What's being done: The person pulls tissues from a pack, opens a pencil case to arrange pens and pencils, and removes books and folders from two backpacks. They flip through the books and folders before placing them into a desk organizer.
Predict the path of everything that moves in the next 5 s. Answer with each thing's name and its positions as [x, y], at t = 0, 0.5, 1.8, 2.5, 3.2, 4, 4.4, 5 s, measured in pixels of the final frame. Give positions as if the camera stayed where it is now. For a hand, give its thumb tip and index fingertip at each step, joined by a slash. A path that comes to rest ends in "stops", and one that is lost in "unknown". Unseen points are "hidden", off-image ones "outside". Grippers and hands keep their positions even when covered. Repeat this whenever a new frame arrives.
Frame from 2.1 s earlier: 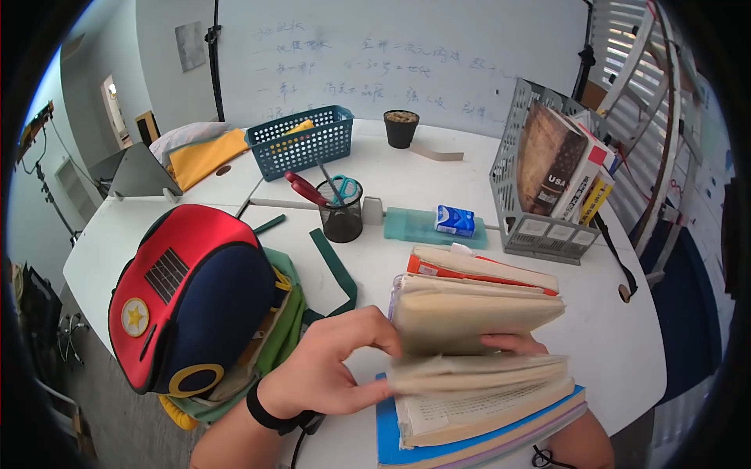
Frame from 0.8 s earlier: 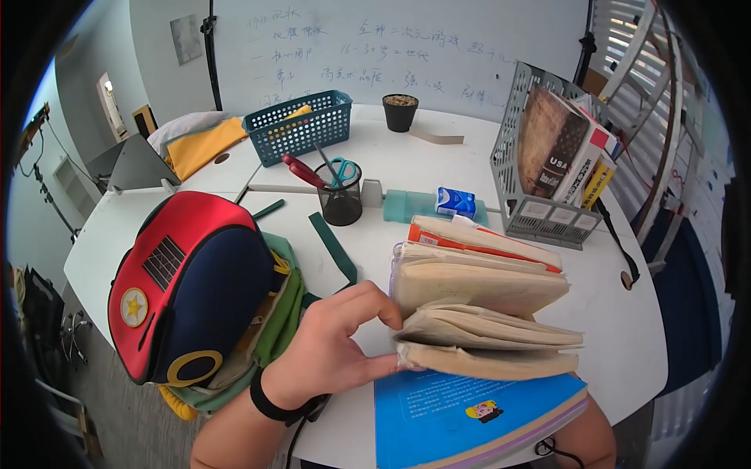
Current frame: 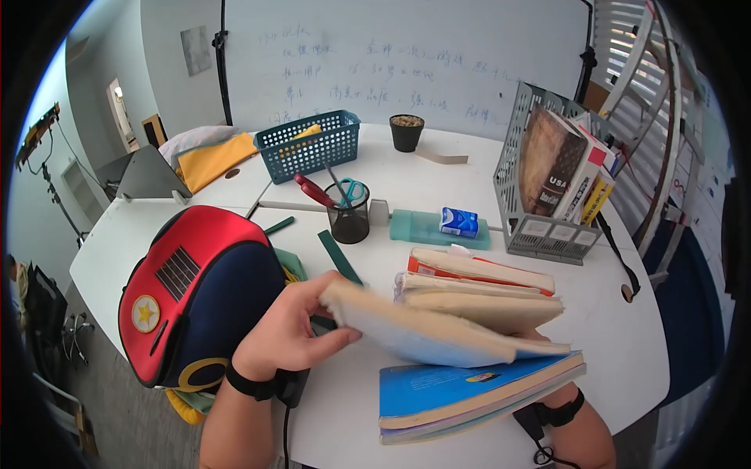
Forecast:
stack of small worn paperbacks: [481, 290] [480, 307] [472, 318] [474, 316] [465, 288] [460, 278] [452, 244] [425, 235]
purple and blue books: [475, 396] [476, 406] [482, 417] [484, 400] [478, 351] [473, 350] [460, 322] [387, 319]
coverless white booklet: [434, 332] [372, 298] [484, 384] [481, 372] [512, 319] [639, 315] [621, 336] [449, 330]
left hand: [364, 337]/[368, 314] [317, 279]/[308, 245] [402, 349]/[386, 266] [439, 351]/[437, 305] [422, 393]/[429, 300] [423, 371]/[426, 300] [426, 349]/[414, 282] [425, 360]/[399, 280]
right hand: [497, 371]/[488, 352] [502, 364]/[488, 362] [495, 364]/[481, 354] [494, 374]/[480, 357] [538, 354]/[517, 316] [632, 289]/[624, 285] [625, 288]/[612, 287] [512, 313]/[514, 265]

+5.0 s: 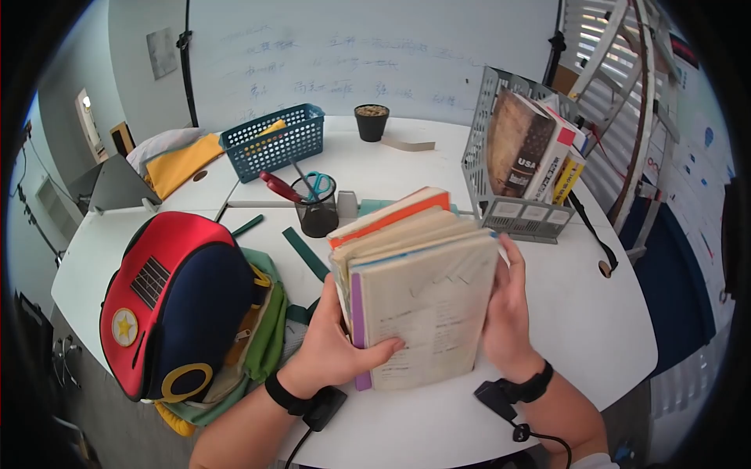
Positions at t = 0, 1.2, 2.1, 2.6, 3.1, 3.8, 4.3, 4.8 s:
stack of small worn paperbacks: [393, 223] [446, 278] [445, 323] [508, 314] [459, 321] [465, 332] [453, 314] [476, 323]
purple and blue books: [361, 311] [442, 314] [409, 354] [328, 232] [409, 266] [439, 273] [431, 233] [419, 299]
coverless white booklet: [425, 317] [460, 333] [423, 388] [365, 257] [436, 267] [445, 281] hidden hidden
left hand: [403, 349]/[370, 270] [412, 355]/[383, 293] [365, 366]/[362, 334] [319, 280]/[301, 239] [379, 332]/[375, 281] [407, 390]/[401, 290] [428, 362]/[413, 293] [440, 333]/[400, 300]
right hand: [487, 295]/[486, 248] [453, 363]/[452, 328] [458, 360]/[451, 314] [527, 333]/[517, 287] [490, 334]/[493, 284] [482, 368]/[483, 290] [477, 347]/[486, 274] [517, 318]/[517, 292]

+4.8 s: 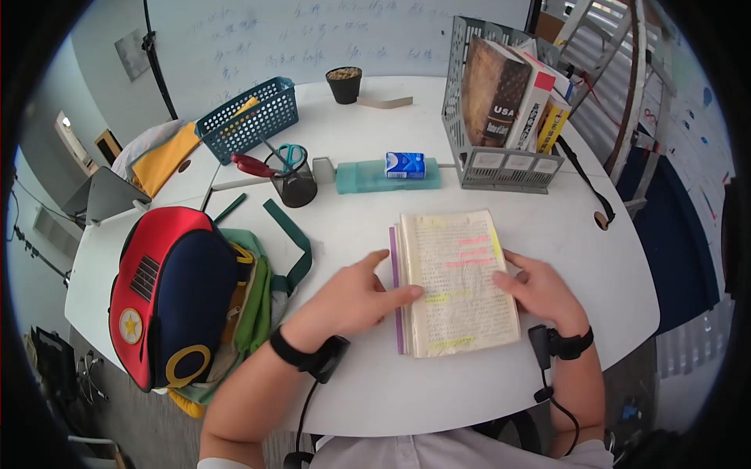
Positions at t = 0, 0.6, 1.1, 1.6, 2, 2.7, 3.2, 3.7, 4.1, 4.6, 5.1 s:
red and navy backpack: [174, 297] [174, 297] [174, 297] [174, 297] [174, 297] [172, 293] [181, 253] [423, 291] [415, 289] [491, 262] [479, 271]
stack of small worn paperbacks: [458, 281] [460, 278] [469, 276] [484, 267] [510, 287] [510, 281] [533, 238] [573, 221] [577, 233] [548, 377] hidden
left hand: [415, 295]/[379, 262] [422, 318]/[405, 277] [453, 344]/[413, 279] [453, 315]/[401, 245] [454, 333]/[442, 256] [187, 364]/[152, 319] [175, 391]/[111, 358] [446, 429]/[474, 373] [413, 412]/[425, 391] [484, 268]/[518, 198] [531, 386]/[606, 350]
right hand: [502, 275]/[502, 247] [495, 280]/[489, 257] [500, 273]/[492, 261] [518, 270]/[510, 241] [504, 332]/[522, 232] [490, 331]/[490, 290] [543, 293]/[526, 255] [600, 262]/[565, 230] [618, 270]/[582, 237] [617, 395]/[580, 320] [525, 331]/[512, 284]

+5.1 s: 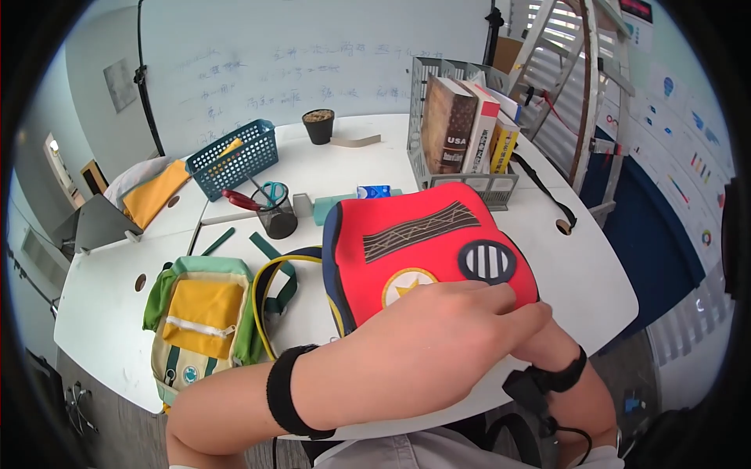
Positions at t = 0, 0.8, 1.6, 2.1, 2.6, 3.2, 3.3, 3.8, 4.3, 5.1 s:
red and navy backpack: [425, 264] [408, 287] [413, 280] [410, 289] [416, 287] [422, 280] [423, 280] [407, 300] [380, 303] [165, 296]
green, cream and yellow backpack: [203, 325] [203, 325] [203, 325] [203, 325] [203, 325] [203, 325] [203, 325] [203, 325] [209, 334] [69, 412]
left hand: [482, 350]/[544, 312] [346, 368]/[334, 359] [358, 393]/[342, 399] [396, 425]/[383, 425] [374, 397]/[392, 379] [443, 380]/[450, 366] [440, 382]/[447, 368] [281, 350]/[269, 340] [169, 351]/[162, 345] unknown
right hand: [480, 317]/[467, 282] [463, 304]/[474, 311] [338, 326]/[352, 324] [383, 383]/[422, 385] [412, 409]/[427, 411] [494, 370]/[501, 369] [505, 358]/[513, 357] [511, 248]/[505, 239] [479, 297]/[458, 272] [186, 275]/[179, 268]

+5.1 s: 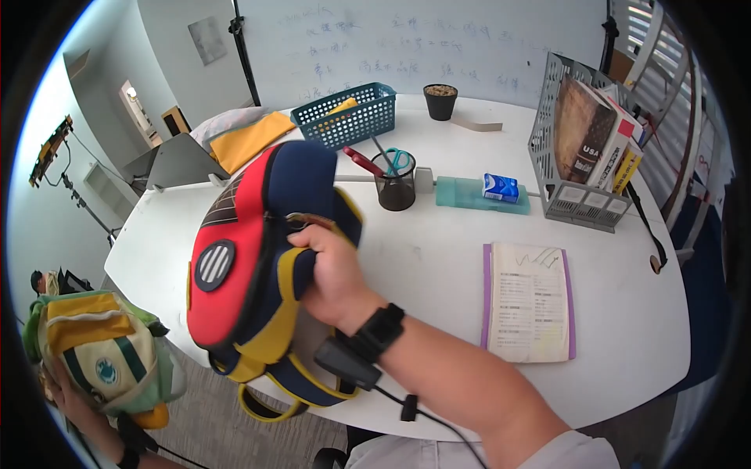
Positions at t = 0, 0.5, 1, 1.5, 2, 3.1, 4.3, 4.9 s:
red and navy backpack: [268, 258] [295, 280] [262, 283] stops
green, cream and yellow backpack: [100, 352] [101, 325] [185, 260] [396, 314] [399, 315] [409, 312] [467, 317] [472, 319]
purple and blue books: [528, 305] [528, 305] [528, 305] [528, 305] [540, 309] [577, 424] [596, 362] [550, 394]
coverless white booklet: [529, 301] [529, 301] [529, 301] [529, 301] [537, 306] [597, 453] [622, 364] [596, 384]
left hand: [60, 360]/[45, 351] [64, 349]/[60, 340] [116, 301]/[112, 278] [331, 340]/[313, 320] [495, 428]/[507, 395] [395, 425]/[413, 402] [467, 408]/[470, 384] [480, 334]/[471, 330]
right hand: [295, 235]/[286, 226] [355, 290]/[387, 253] [374, 333]/[372, 293] [572, 290]/[582, 274] [573, 296]/[566, 294] [611, 401]/[579, 391] [634, 389]/[612, 359] [621, 398]/[599, 359]

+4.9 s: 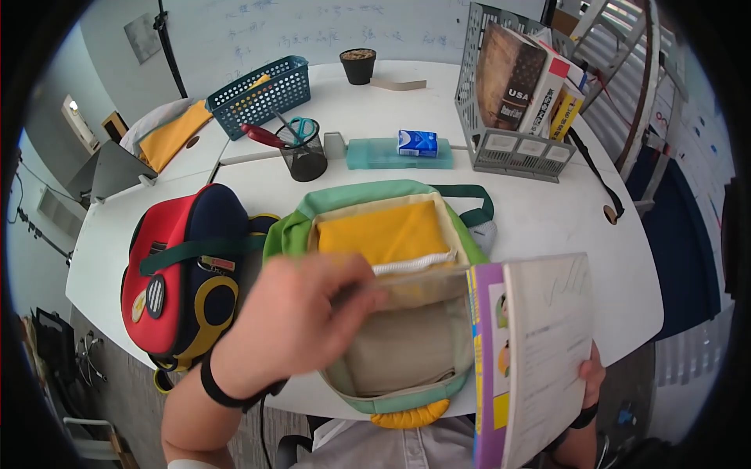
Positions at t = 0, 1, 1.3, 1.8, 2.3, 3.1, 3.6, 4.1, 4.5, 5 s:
green, cream and yellow backpack: [385, 287] [382, 268] [382, 277] [386, 277] [376, 278] [370, 284] [385, 280] [388, 286] [395, 281] [392, 272]
left hand: [374, 305]/[362, 301] [382, 382]/[385, 375] [271, 347]/[273, 328] [302, 331]/[294, 304] [278, 328]/[274, 327] [311, 375]/[326, 359] [325, 369]/[336, 361] [301, 364]/[309, 360] [383, 414]/[395, 395] [395, 394]/[397, 395]
right hand: [580, 368]/[549, 322] [423, 318]/[419, 280] [435, 366]/[429, 307] [449, 346]/[449, 315] [448, 332]/[445, 305] [337, 388]/[376, 384] [347, 375]/[362, 372] [456, 391]/[456, 388] [430, 393]/[440, 376] [429, 387]/[442, 375]

